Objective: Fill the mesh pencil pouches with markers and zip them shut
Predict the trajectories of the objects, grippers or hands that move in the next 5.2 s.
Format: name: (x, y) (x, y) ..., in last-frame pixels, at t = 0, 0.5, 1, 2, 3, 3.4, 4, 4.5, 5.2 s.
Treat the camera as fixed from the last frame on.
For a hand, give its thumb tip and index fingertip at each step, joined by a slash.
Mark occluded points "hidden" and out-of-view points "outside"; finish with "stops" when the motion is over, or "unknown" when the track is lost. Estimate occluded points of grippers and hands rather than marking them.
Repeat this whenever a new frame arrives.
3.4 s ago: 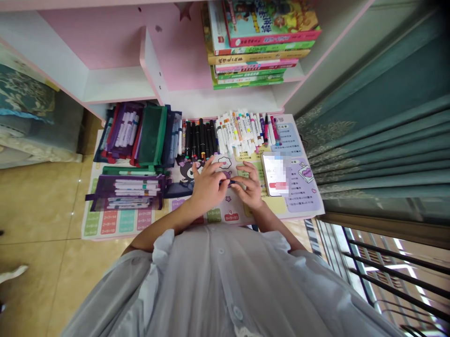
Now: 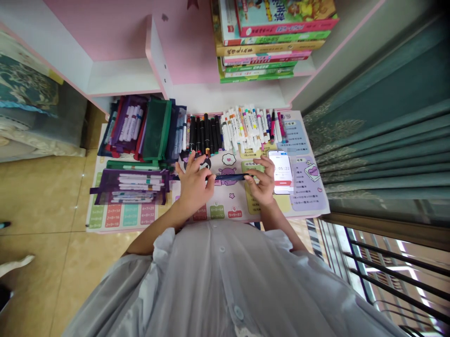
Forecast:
navy mesh pencil pouch: (214, 177) (215, 177) (215, 177) (216, 175) (218, 174) (217, 175) (218, 175) (216, 177) (216, 187)
left hand: (211, 176)/(210, 181) (206, 176)/(205, 181) (200, 175)/(200, 181) (193, 175)/(193, 181) (185, 174)/(184, 179) (182, 175)/(182, 180) (178, 175)/(178, 181) (180, 178)/(180, 180) (215, 193)/(211, 199)
right hand: (246, 175)/(245, 174) (246, 175)/(245, 174) (247, 175)/(246, 173) (249, 174)/(249, 173) (251, 172)/(251, 170) (251, 172)/(251, 170) (252, 172)/(251, 170) (249, 173)/(248, 172) (241, 167)/(238, 167)

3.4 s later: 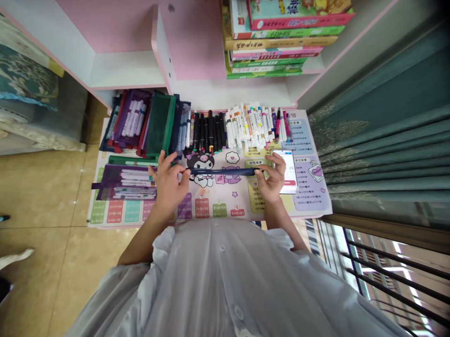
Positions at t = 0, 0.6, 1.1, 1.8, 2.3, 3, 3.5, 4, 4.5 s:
navy mesh pencil pouch: (221, 172) (222, 172) (220, 175) (220, 185) (219, 178) (215, 186) (213, 188) (213, 183) (208, 185)
left hand: (186, 172)/(186, 177) (182, 172)/(181, 178) (184, 175)/(183, 177) (218, 191)/(214, 197) (216, 182)/(216, 188) (221, 185)/(217, 187) (210, 177)/(211, 184) (195, 171)/(195, 177) (198, 172)/(198, 178)
right hand: (256, 171)/(255, 169) (256, 171)/(255, 168) (254, 171)/(252, 171) (246, 165)/(243, 165) (224, 171)/(227, 174) (224, 174)/(222, 179) (216, 176)/(214, 180) (227, 170)/(227, 174) (215, 138)/(217, 143)

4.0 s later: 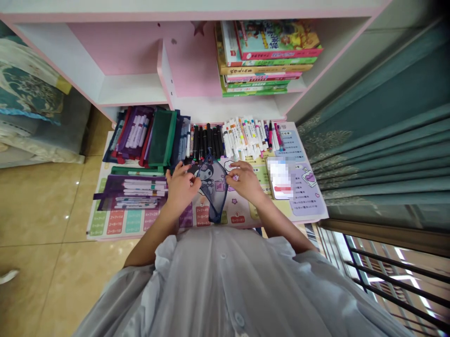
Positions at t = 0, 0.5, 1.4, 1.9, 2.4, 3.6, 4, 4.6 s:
black marker with orange band: (210, 142) (210, 142) (207, 140) (208, 157) (206, 177) hidden hidden hidden
black marker with green band: (201, 143) (201, 143) (201, 143) (201, 143) (201, 143) (199, 140) (200, 137) (208, 178)
right hand: (226, 177)/(226, 182) (215, 148)/(216, 153) (203, 144)/(213, 133) (209, 173)/(212, 176) (206, 189)/(209, 184) (192, 144)/(202, 137) (196, 137)/(203, 135) (209, 188)/(211, 188)

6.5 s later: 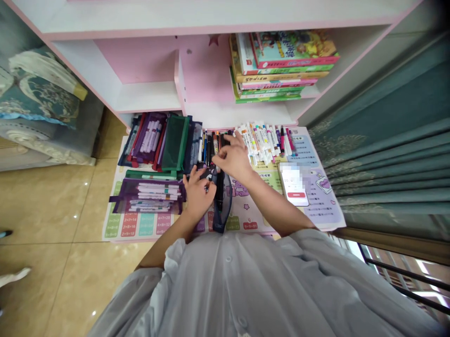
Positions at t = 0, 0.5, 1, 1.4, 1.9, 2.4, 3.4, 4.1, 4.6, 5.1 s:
black marker with pink band: (216, 151) (219, 186) hidden hidden hidden hidden hidden hidden hidden hidden
white marker with black band: (200, 147) (200, 147) (200, 147) (200, 147) (201, 146) (214, 152) (220, 189) stops
right hand: (215, 159)/(218, 163) (220, 194)/(220, 195) (220, 178)/(222, 183) (205, 151)/(208, 148) (198, 148)/(205, 139) (212, 156)/(215, 159) (218, 193)/(223, 195) (212, 149)/(214, 147) (204, 147)/(211, 139) (201, 146)/(210, 136)

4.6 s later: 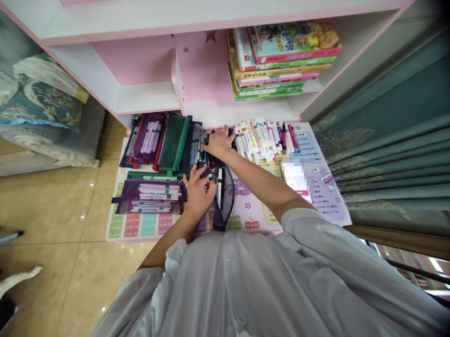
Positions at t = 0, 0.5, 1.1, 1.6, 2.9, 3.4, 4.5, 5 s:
navy mesh pencil pouch: (224, 197) (223, 197) (224, 197) (221, 196) (223, 196) (220, 201) (218, 199) (226, 187)
thin blue pen: (205, 150) (205, 149) (218, 145) (227, 193) (225, 194) (227, 199) (224, 198) (226, 192)
left hand: (210, 183)/(211, 189) (210, 182)/(211, 189) (211, 181)/(212, 187) (210, 181)/(210, 186) (211, 182)/(214, 185) (220, 187)/(220, 191) (217, 182)/(219, 188) (199, 196)/(200, 192)
right hand: (204, 147)/(211, 138) (201, 146)/(209, 135) (216, 149)/(218, 152) (226, 193)/(229, 196) (237, 169)/(218, 164) (234, 183)/(234, 186) (245, 184)/(243, 187) (253, 180)/(251, 181)

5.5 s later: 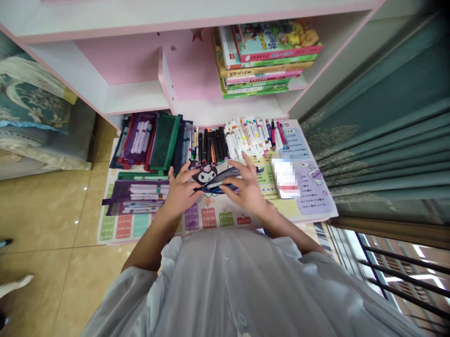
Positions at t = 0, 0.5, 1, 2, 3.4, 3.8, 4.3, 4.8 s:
right hand: (222, 185)/(223, 185) (205, 191)/(208, 193) (209, 188)/(210, 192) (213, 186)/(213, 190) (220, 183)/(220, 188) (222, 182)/(222, 187) (224, 181)/(224, 186) (227, 180)/(227, 186)

